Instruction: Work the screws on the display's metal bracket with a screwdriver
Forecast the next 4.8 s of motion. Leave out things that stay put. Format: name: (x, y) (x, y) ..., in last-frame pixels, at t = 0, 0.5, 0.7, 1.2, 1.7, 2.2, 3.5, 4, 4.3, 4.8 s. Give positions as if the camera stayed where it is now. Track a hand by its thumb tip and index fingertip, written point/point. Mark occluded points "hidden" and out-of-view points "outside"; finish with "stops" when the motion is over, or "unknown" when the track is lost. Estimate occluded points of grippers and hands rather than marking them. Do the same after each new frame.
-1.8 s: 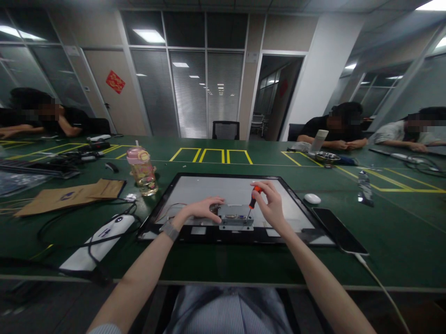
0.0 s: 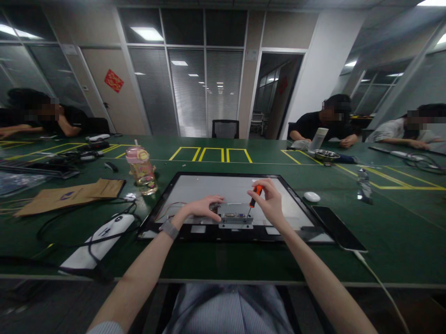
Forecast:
right hand: (250, 191)/(252, 187) (249, 192)/(252, 186) (254, 189)/(251, 187) (257, 185)/(252, 183) (259, 184)/(251, 182) (261, 184)/(253, 185) (260, 185)/(250, 180) (257, 187)/(250, 182) (253, 189)/(251, 184) (253, 190)/(252, 185)

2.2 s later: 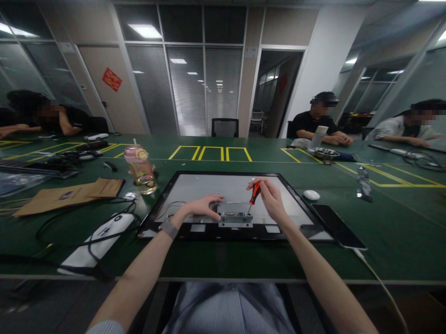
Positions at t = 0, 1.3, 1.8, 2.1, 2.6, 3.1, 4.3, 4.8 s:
right hand: (261, 182)/(253, 183) (260, 183)/(250, 179) (257, 185)/(250, 181) stops

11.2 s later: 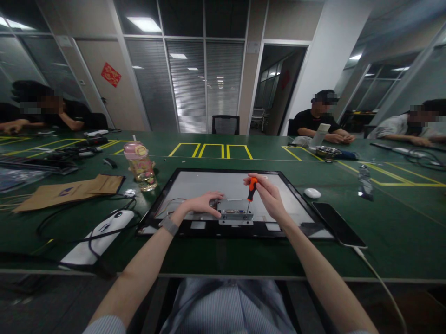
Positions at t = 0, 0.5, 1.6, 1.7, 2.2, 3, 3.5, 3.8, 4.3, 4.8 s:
right hand: (257, 184)/(249, 176) (257, 186)/(250, 178) (252, 188)/(250, 181) (258, 186)/(250, 177) (255, 186)/(250, 182) (248, 189)/(249, 182) (252, 187)/(253, 180) (255, 184)/(253, 182) (257, 184)/(252, 181) (258, 183)/(251, 179)

